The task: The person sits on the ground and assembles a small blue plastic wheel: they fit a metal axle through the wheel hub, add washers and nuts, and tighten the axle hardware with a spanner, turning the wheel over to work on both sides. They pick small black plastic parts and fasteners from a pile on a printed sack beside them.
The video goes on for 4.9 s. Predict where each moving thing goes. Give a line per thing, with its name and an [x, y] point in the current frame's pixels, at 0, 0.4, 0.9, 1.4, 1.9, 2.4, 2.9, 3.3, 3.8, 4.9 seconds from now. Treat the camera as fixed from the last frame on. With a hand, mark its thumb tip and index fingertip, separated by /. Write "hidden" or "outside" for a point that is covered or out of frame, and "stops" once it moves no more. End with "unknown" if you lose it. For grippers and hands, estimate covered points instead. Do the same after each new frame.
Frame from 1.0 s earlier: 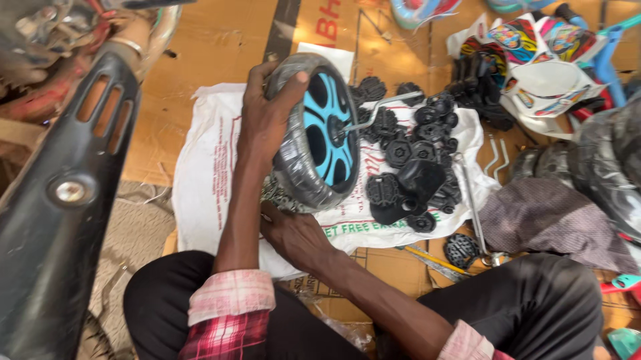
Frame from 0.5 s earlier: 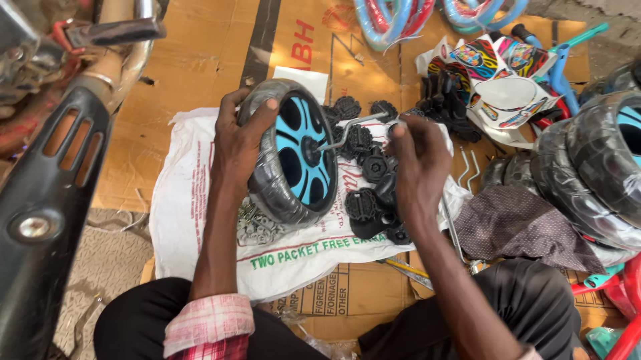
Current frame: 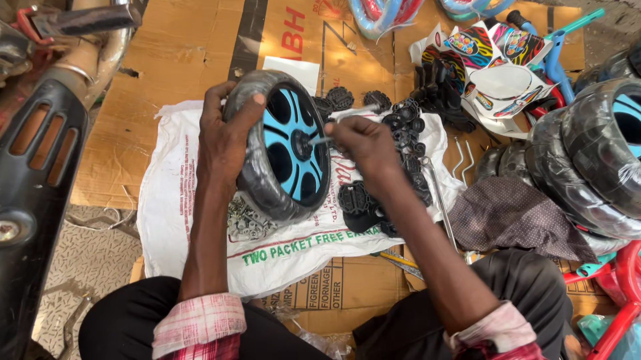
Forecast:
bent metal crank axle: [324, 140] [339, 123] [337, 124] [329, 140] [338, 124] [336, 122] [337, 120] [337, 124] [336, 126] [332, 132]
black plastic axle bracket: hidden hidden hidden hidden hidden [442, 140] [390, 103] [378, 105] [348, 122] [349, 136]
left hand: [261, 100]/[240, 86] [260, 97]/[238, 85] [257, 100]/[237, 87] [257, 98]/[239, 85] [258, 98]/[236, 84] [256, 95]/[240, 82] [258, 95]/[239, 82] [260, 93]/[236, 82] [265, 103]/[246, 90] [266, 120]/[245, 89]
right hand: [331, 125]/[336, 136] [345, 165]/[342, 164] [422, 172]/[417, 166] [407, 217]/[412, 205] [401, 214]/[408, 190] [431, 151]/[437, 128] [391, 112]/[393, 90] [375, 116]/[378, 100] [346, 130]/[342, 109] [369, 160]/[334, 138]

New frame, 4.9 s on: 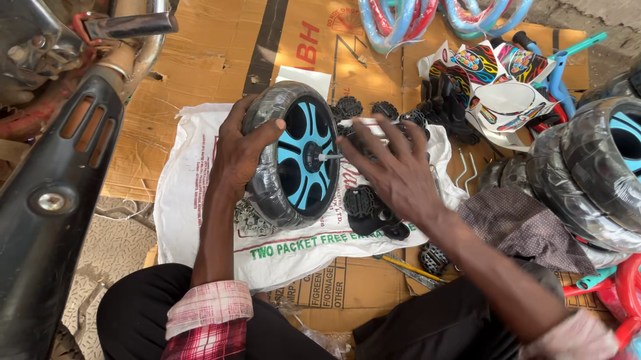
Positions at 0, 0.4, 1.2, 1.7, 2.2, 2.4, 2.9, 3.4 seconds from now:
bent metal crank axle: [343, 138] [342, 158] [364, 169] [354, 161] [355, 149] [356, 137] [357, 133] [354, 127]
black plastic axle bracket: [359, 142] [356, 139] [356, 173] [350, 167] [337, 163] [339, 157] [340, 163] [342, 155]
left hand: [282, 124]/[264, 95] [287, 125]/[268, 95] [301, 147]/[286, 99] [286, 132]/[273, 98] [288, 126]/[274, 98] [288, 116]/[275, 97] [286, 114]/[271, 99] [283, 101]/[269, 93]
right hand: [376, 166]/[345, 143] [374, 167]/[350, 154] [344, 160]/[344, 160] [359, 153]/[348, 157] [331, 169]/[343, 172] [339, 163]/[346, 154] [333, 178]/[351, 150] [250, 323]/[246, 279]

